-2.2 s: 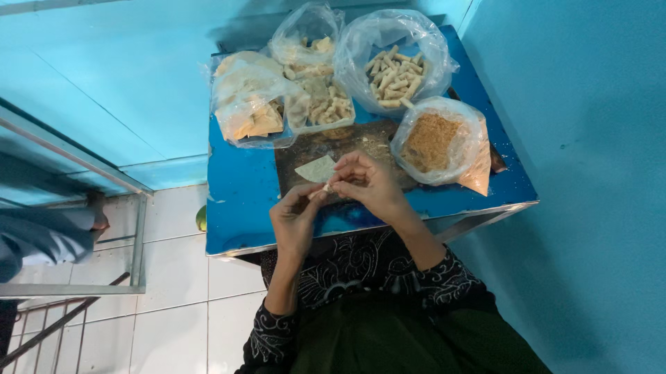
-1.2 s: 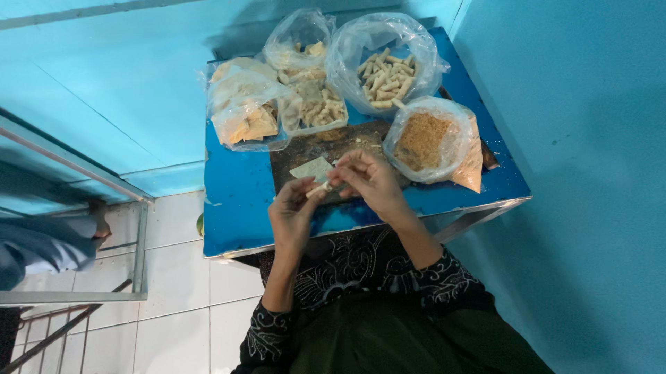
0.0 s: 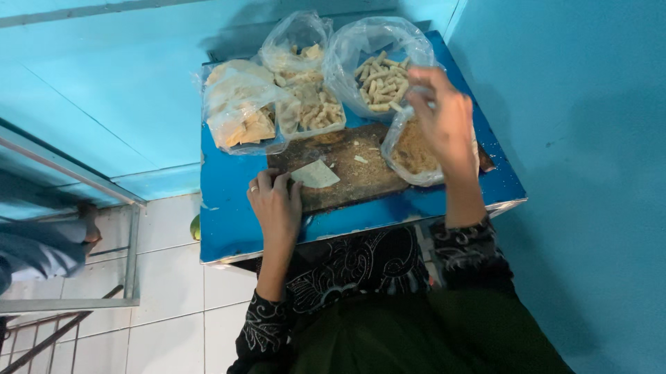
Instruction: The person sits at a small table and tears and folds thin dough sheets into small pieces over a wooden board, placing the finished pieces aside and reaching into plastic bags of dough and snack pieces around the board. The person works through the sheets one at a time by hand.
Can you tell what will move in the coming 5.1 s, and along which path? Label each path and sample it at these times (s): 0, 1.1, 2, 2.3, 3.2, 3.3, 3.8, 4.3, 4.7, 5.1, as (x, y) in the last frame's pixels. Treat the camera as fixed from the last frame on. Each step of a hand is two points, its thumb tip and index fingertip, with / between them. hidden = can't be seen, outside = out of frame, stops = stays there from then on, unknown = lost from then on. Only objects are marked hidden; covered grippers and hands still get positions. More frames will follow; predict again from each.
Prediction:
left hand: (298, 184)/(288, 176) (315, 163)/(307, 153) (299, 184)/(296, 182) (303, 189)/(302, 179) (309, 188)/(305, 184) (311, 189)/(304, 185) (311, 198)/(312, 191) (310, 186)/(306, 183) (311, 192)/(307, 188) (309, 183)/(304, 177)
right hand: (409, 92)/(414, 70) (403, 146)/(415, 138) (318, 190)/(313, 182) (335, 186)/(344, 177) (321, 187)/(323, 172) (320, 186)/(326, 173) (323, 186)/(325, 180) (321, 184)/(324, 178) stops

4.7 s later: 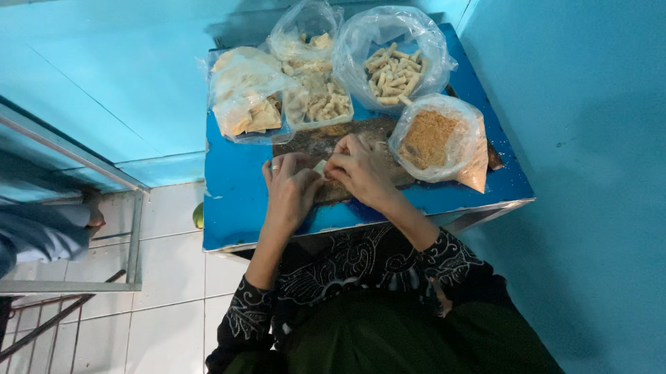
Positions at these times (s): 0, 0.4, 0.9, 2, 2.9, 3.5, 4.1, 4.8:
left hand: (318, 184)/(315, 179) (316, 175)/(312, 168) (316, 173)/(309, 166) (268, 175)/(255, 158) (308, 180)/(307, 169) (310, 169)/(315, 164) (319, 169)/(316, 162) (236, 169)/(231, 160)
right hand: (328, 176)/(331, 170) (324, 176)/(331, 169) (325, 177)/(330, 170) (310, 148)/(318, 139) (315, 178)/(310, 163) (330, 166)/(323, 141) (332, 160)/(327, 146) (308, 109)/(298, 107)

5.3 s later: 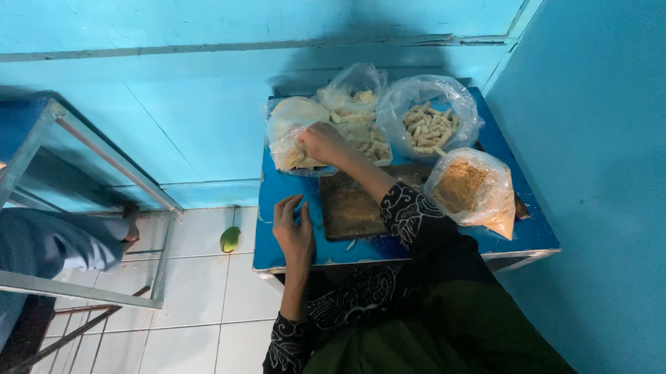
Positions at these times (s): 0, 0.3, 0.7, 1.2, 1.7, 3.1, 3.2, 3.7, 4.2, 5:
stack of triangular dough sheets: hidden hidden hidden (343, 192) (412, 178) (454, 236) (464, 230) (471, 178) (420, 181) (367, 210)
left hand: (304, 204)/(300, 196) (306, 203)/(302, 197) (305, 204)/(302, 199) (332, 206)/(326, 199) (316, 217)/(313, 210) (325, 227)/(325, 219) (323, 229)/(323, 221) (329, 229)/(328, 221) (332, 224)/(331, 215) (353, 216)/(359, 207)
right hand: (288, 143)/(298, 143) (279, 153)/(277, 150) (286, 129)/(283, 115) (360, 177)/(347, 180) (411, 182)/(413, 161) (474, 232)/(454, 227) (481, 227)/(462, 222) (469, 182)/(464, 164) (419, 185)/(423, 158) (377, 218)/(377, 209)

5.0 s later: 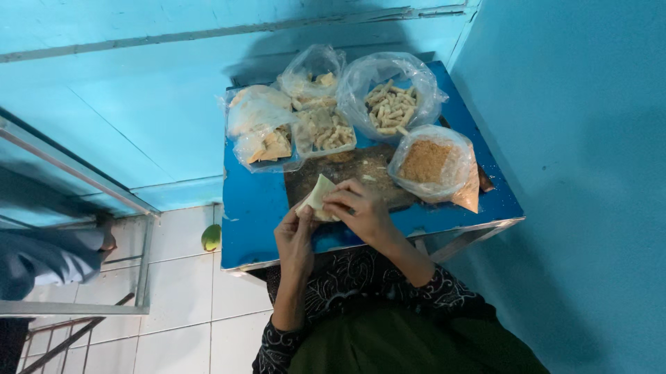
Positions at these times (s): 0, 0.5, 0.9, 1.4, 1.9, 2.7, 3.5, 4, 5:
stack of triangular dough sheets: (321, 199) (291, 212) (264, 223) (257, 224) stops
thin dough wrapper: hidden (346, 184) (318, 190) stops
left hand: (306, 207)/(313, 197) (269, 219)/(270, 204) (246, 228)/(242, 216) (330, 213)/(321, 199) (340, 211)/(330, 207) (336, 212)/(331, 210) (333, 210)/(329, 208) (331, 210)/(327, 208) (307, 208)/(300, 202)
right hand: (329, 208)/(328, 199) (362, 175)/(359, 176) (315, 206)/(321, 200) (355, 152)/(342, 141) (342, 138)/(339, 137) (372, 172)/(353, 166) (390, 177)/(374, 145) (377, 172)/(371, 149) (342, 178)/(339, 161)

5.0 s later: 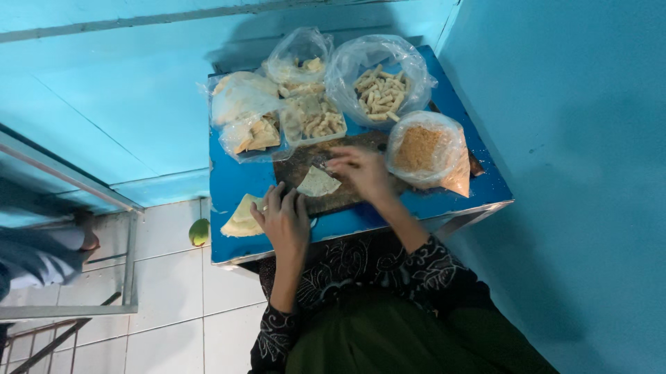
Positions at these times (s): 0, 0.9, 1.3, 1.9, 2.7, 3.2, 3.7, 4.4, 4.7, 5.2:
left hand: (300, 197)/(293, 192) (307, 187)/(305, 181) (315, 186)/(310, 176) (310, 195)/(311, 190) (310, 188)/(309, 184) (311, 187)/(309, 183) (311, 186)/(307, 181) (310, 184)/(308, 179) (311, 194)/(310, 190) (283, 192)/(272, 177)
right hand: (336, 166)/(332, 148) (337, 177)/(337, 163) (334, 180)/(337, 173) (323, 186)/(319, 182) (320, 189)/(321, 184) (319, 179)/(321, 173) (323, 182)/(326, 177) (319, 181)/(323, 175) (320, 189)/(324, 181) (310, 172)/(314, 164)

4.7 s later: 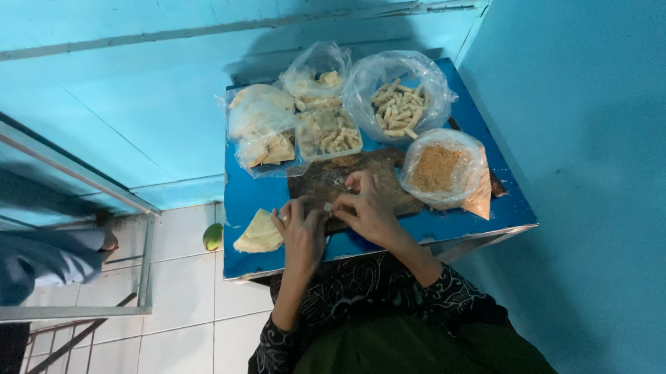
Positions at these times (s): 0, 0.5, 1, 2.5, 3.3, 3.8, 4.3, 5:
thin dough wrapper: (328, 208) (324, 206) (325, 207) (336, 201) (326, 203) (332, 208) (334, 210) (291, 208)
left hand: (324, 218)/(323, 214) (295, 216)/(285, 201) (258, 232)/(249, 226) (257, 245)/(245, 243) (322, 209)/(320, 204) (324, 211)/(324, 205) (331, 214)/(332, 209) (280, 215)/(282, 212)
right hand: (333, 214)/(337, 206) (324, 195)/(328, 186) (327, 206)/(332, 200) (340, 203)/(341, 196) (332, 211)/(329, 206) (340, 210)/(337, 205) (342, 214)/(340, 207) (336, 198)/(342, 195)

